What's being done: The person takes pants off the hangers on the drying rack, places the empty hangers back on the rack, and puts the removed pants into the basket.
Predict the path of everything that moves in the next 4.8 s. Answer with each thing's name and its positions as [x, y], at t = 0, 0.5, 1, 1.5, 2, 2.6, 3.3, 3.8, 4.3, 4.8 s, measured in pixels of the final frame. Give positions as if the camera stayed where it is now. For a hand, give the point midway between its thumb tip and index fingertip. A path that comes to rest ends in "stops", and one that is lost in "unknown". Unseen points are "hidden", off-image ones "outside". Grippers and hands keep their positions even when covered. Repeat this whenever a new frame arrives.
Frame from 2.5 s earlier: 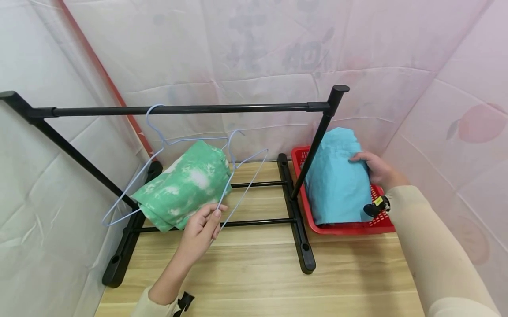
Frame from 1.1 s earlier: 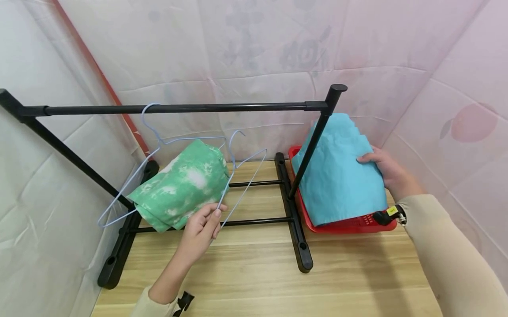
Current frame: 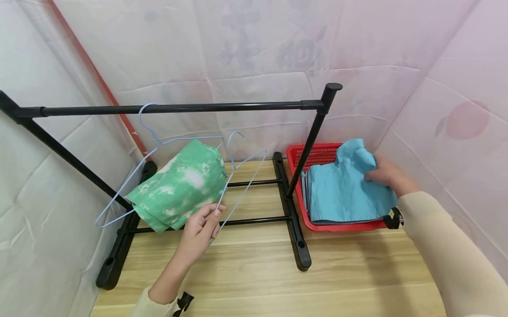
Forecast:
light blue pants: [349, 187] [341, 173] [342, 177] [350, 189] [339, 190] [343, 188] [343, 189] [342, 190] [344, 191] [352, 182]
right hand: [379, 167] [361, 149] [372, 159] [377, 173] [360, 175] [369, 173] [374, 176] stops

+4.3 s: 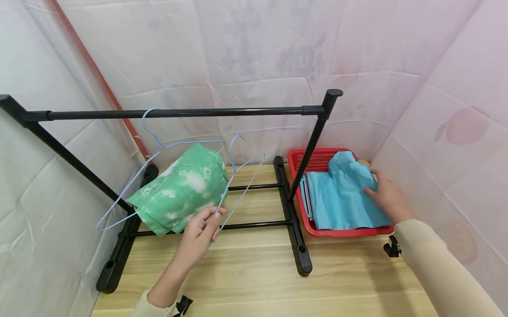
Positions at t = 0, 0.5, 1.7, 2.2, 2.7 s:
light blue pants: [344, 195] [352, 187] stops
blue wire hanger: [237, 186] [237, 186] [233, 178] [230, 163] hidden
left hand: [229, 216] [230, 217] [225, 212] [222, 197] unknown
right hand: [379, 180] [377, 178] [315, 142] [314, 143] unknown

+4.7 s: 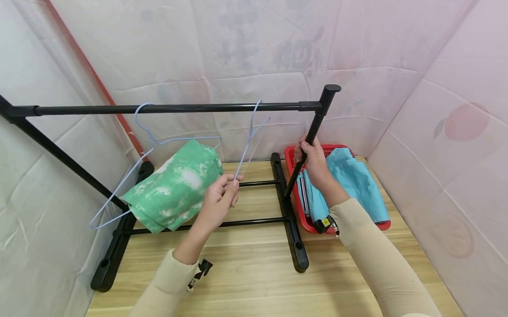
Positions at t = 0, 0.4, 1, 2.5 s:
blue wire hanger: [251, 148] [251, 148] [256, 155] [259, 164]

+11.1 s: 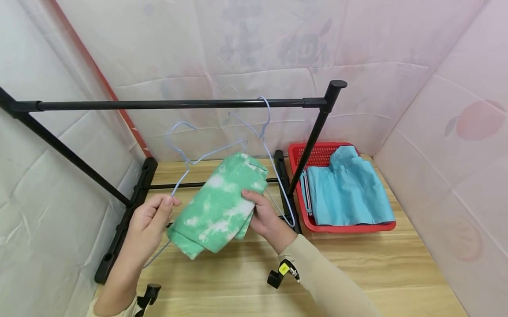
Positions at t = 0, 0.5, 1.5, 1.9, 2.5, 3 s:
blue wire hanger: [195, 175] [197, 176] [190, 174] [185, 174] [175, 173] [173, 173]
left hand: [179, 205] [183, 205] [177, 197] [172, 197] [159, 194] [156, 194]
right hand: [247, 187] [246, 187] [248, 198] unknown

